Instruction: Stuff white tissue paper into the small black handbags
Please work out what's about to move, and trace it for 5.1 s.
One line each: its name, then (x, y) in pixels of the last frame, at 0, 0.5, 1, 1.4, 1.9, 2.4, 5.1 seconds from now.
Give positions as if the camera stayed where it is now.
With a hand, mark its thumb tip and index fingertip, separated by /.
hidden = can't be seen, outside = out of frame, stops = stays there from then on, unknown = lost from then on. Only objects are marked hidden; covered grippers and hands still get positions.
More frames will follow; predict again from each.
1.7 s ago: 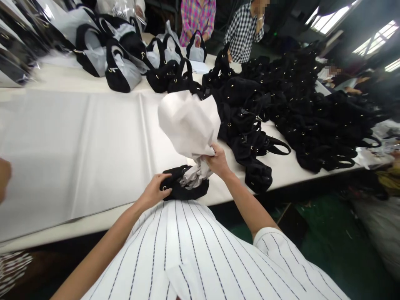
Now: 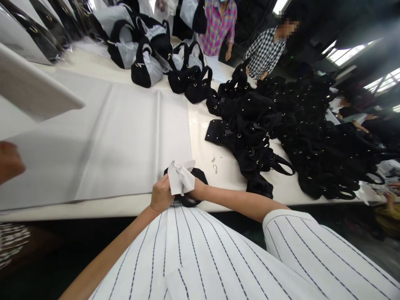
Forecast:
small black handbag: (188, 188) (184, 186) (185, 188) (188, 183) (177, 180) (180, 187) (195, 181)
white tissue paper sheet: (181, 178) (180, 172) (182, 177) (189, 180) hidden hidden (197, 181)
right hand: (184, 188)/(181, 189) (177, 184)/(174, 179) (182, 181)/(177, 172) (186, 193)/(177, 187) (177, 187)/(178, 187) unknown

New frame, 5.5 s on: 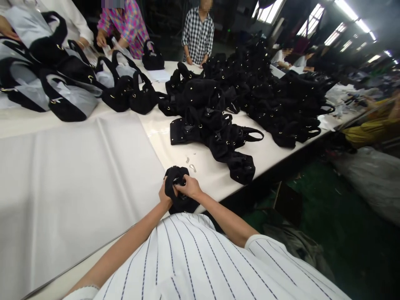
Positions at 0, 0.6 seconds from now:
small black handbag: (180, 190) (189, 188)
white tissue paper sheet: (178, 188) (190, 181)
left hand: (180, 183)/(176, 178) (177, 188)/(177, 188)
right hand: (178, 185)/(182, 183) (199, 177)/(204, 181)

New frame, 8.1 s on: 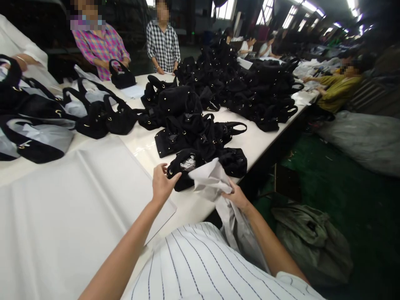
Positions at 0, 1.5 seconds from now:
white tissue paper sheet: (224, 200) (164, 204)
right hand: (220, 194)/(222, 175) (138, 221)/(134, 224)

